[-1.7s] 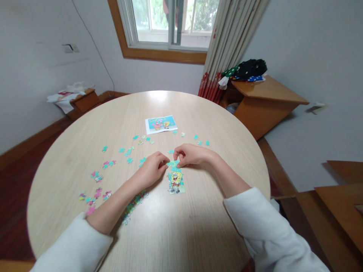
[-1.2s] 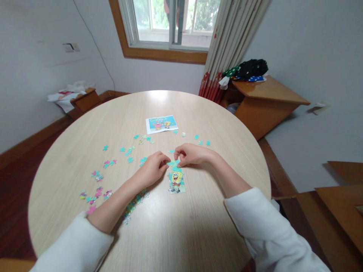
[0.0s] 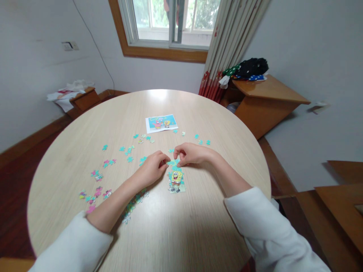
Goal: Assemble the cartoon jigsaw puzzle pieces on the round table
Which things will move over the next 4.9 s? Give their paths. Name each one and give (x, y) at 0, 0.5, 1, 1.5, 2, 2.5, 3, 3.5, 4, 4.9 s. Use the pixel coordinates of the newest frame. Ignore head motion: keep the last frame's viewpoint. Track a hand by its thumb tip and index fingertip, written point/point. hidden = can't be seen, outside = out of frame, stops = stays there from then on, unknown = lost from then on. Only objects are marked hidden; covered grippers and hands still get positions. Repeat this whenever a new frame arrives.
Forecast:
small turquoise jigsaw piece: (170, 163) (169, 163) (169, 164) (169, 164) (169, 163) (170, 160) (141, 143) (125, 143) stops
left hand: (167, 164)/(171, 164) (167, 165)/(171, 164) (167, 164)/(171, 164) (169, 166)/(169, 164) (168, 164)/(169, 164) (167, 158)/(168, 164) (140, 141)/(142, 142) (124, 140)/(124, 140) (127, 144)/(127, 143) (122, 141)/(125, 140)

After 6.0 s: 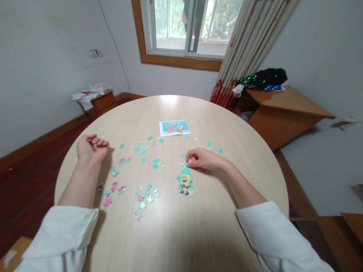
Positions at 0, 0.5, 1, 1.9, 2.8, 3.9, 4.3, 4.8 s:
left hand: (98, 136)/(90, 139) (95, 139)/(86, 142) (98, 141)/(90, 142) (100, 141)/(93, 142) (104, 140)/(97, 141) (109, 140)/(100, 140) (110, 138)/(101, 141) (106, 138)/(98, 139)
right hand: (188, 167)/(189, 165) (189, 167)/(189, 166) (191, 155)/(193, 155) (222, 135)/(223, 138) (216, 145)/(217, 148) (214, 143)/(208, 143) stops

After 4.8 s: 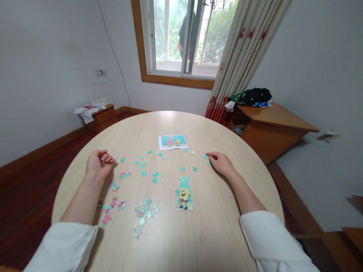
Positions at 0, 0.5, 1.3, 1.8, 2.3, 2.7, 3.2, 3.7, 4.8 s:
left hand: (109, 152)/(101, 154) (106, 152)/(97, 154) (100, 153)/(91, 155) (101, 153)/(92, 155) (97, 152)/(88, 156) (97, 152)/(87, 156) (108, 152)/(100, 154) (101, 145)/(120, 145) (117, 149)/(136, 159)

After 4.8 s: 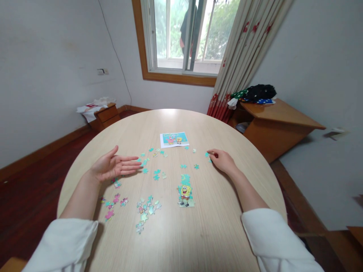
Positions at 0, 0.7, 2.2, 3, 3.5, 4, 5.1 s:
left hand: (119, 147)/(138, 157) (98, 148)/(115, 152) (102, 152)/(92, 153) unknown

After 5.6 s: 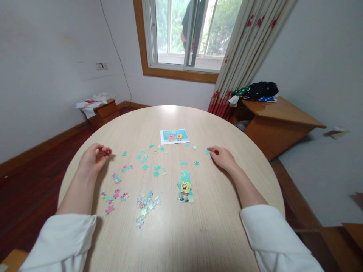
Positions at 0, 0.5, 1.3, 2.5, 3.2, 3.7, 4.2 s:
right hand: (212, 153)/(207, 150) (207, 148)/(202, 145) (165, 183)/(157, 180) (181, 161)/(174, 159) (192, 160)/(186, 162) (206, 162)/(199, 166) (210, 159)/(203, 165)

